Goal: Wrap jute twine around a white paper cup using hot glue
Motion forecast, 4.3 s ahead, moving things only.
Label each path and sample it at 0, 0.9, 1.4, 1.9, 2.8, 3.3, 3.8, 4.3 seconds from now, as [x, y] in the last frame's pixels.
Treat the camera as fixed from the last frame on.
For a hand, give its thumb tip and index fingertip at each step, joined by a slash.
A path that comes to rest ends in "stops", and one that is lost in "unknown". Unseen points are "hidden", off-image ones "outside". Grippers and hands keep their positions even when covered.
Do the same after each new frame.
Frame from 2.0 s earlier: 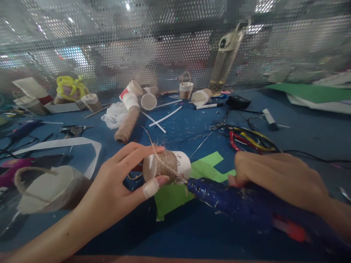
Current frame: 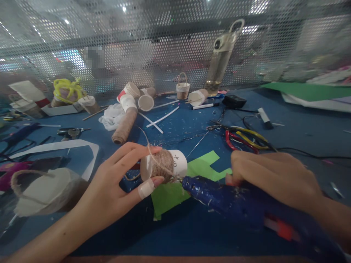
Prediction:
twine-wrapped white paper cup with floral print: [163, 166] [163, 165] [163, 164] [169, 176] [187, 206] [188, 204] [189, 206] [183, 195]
blue hot glue gun: [250, 208] [251, 190] [252, 180] [250, 178] [243, 174] [255, 167] [259, 133] [328, 113]
strand of jute twine: [148, 142] [148, 142] [148, 142] [148, 142] [154, 157] [165, 156] [185, 140] [197, 133]
left hand: [157, 176]/[163, 152] [155, 177]/[158, 151] [151, 177]/[153, 151] [157, 183]/[158, 155] [184, 210]/[182, 183] [182, 203]/[177, 177] [176, 205]/[173, 179] [171, 197]/[168, 172]

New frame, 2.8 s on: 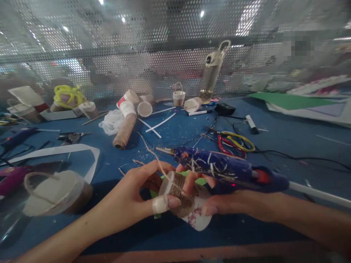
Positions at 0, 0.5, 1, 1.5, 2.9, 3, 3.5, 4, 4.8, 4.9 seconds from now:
twine-wrapped white paper cup with floral print: [185, 199] [186, 197] [187, 200] [182, 191] [193, 212] [194, 215] [195, 215] [197, 214] [183, 204] [183, 206]
blue hot glue gun: [228, 169] [235, 163] [237, 138] [275, 125] [233, 137] [233, 138] [225, 144] [222, 145] [236, 133] [245, 130]
strand of jute twine: [156, 159] [167, 157] [183, 143] [192, 138] [196, 138] [196, 138] [189, 134] [186, 135] [195, 136] [193, 140]
left hand: [182, 201]/[180, 181] [181, 196]/[176, 176] [176, 199]/[173, 178] [172, 192]/[168, 173] [175, 222]/[177, 189] [176, 227]/[178, 191] [176, 244]/[178, 185] [175, 241]/[176, 185] [170, 201]/[168, 179] [171, 197]/[170, 179]
right hand: [195, 216]/[191, 197] [200, 204]/[210, 199] [218, 164]/[229, 159] [243, 163]/[263, 152] [201, 150]/[217, 152] [199, 151]/[216, 153] [191, 156]/[206, 159] [188, 156]/[204, 160] [204, 139]/[220, 151] [210, 136]/[221, 145]

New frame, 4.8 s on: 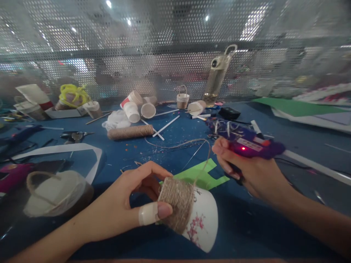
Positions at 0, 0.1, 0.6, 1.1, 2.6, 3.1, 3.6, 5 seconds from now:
twine-wrapped white paper cup with floral print: [188, 212] [188, 215] [185, 215] [187, 213] [180, 201] [181, 202] [179, 205] [171, 176]
blue hot glue gun: [244, 140] [254, 137] [231, 175] [226, 171] [237, 216] [227, 212] [230, 221] [238, 183]
strand of jute twine: [200, 140] [198, 145] [178, 145] [164, 145] [187, 147] [187, 147] [187, 146] [177, 149]
left hand: [174, 209]/[172, 185] [175, 204]/[174, 185] [174, 193]/[174, 188] [177, 196]/[175, 186] [174, 183]/[167, 184] [175, 184]/[168, 186] [177, 187]/[169, 184] [163, 183]/[163, 156]
right hand: [210, 144]/[226, 157] [216, 141]/[228, 151] [200, 196]/[198, 182] [196, 192]/[206, 187] [205, 218]/[209, 208] [201, 203]/[205, 202] [200, 210]/[201, 212] [208, 184]/[214, 186]

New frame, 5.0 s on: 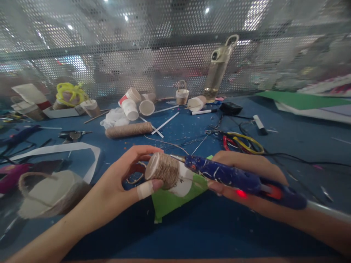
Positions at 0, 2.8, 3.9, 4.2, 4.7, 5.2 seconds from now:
twine-wrapped white paper cup with floral print: [169, 174] [156, 169] [154, 171] [156, 173] [159, 168] [160, 171]
blue hot glue gun: [241, 180] [241, 212] [244, 202] [256, 190] [230, 174] [239, 172]
strand of jute twine: [175, 145] [175, 145] [175, 145] [175, 145] [180, 178] [187, 181]
left hand: [161, 181]/[160, 154] [159, 172]/[150, 144] [147, 165]/[152, 144] [148, 164]/[149, 142] [155, 162]/[149, 141] [155, 165]/[152, 143]
right hand: [209, 182]/[215, 184] [219, 183]/[232, 196] [219, 192]/[235, 193] [217, 182]/[233, 193] [193, 208]/[193, 178] [197, 191]/[208, 183]

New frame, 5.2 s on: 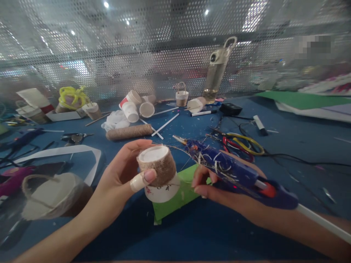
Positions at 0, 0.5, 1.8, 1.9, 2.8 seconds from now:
twine-wrapped white paper cup with floral print: [159, 173] [164, 181] [158, 176] [157, 175] [151, 179]
blue hot glue gun: [236, 174] [225, 164] [251, 161] [251, 159] [209, 178]
strand of jute twine: [185, 183] [187, 183] [182, 151] stops
left hand: [154, 167]/[151, 146] [157, 176]/[156, 150] [166, 193]/[157, 153] [164, 193]/[157, 154] [144, 165]/[137, 136]
right hand: [195, 193]/[206, 185] [189, 183]/[208, 178] [206, 161]/[220, 159] [210, 158]/[223, 159] [221, 182]/[203, 169]

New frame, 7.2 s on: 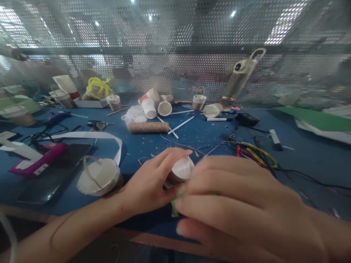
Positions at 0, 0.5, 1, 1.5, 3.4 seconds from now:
twine-wrapped white paper cup with floral print: [181, 170] [192, 171] [193, 172] [192, 172] [183, 170]
strand of jute twine: [184, 145] [186, 143] [188, 143] [189, 144] [209, 139]
left hand: [187, 178]/[192, 152] [187, 175]/[202, 159] [189, 174]/[203, 160] [190, 174]/[200, 158] [187, 178]/[190, 155]
right hand: [173, 213]/[179, 215] [186, 202]/[187, 197] [188, 201]/[185, 198] [192, 203]/[185, 198] unknown

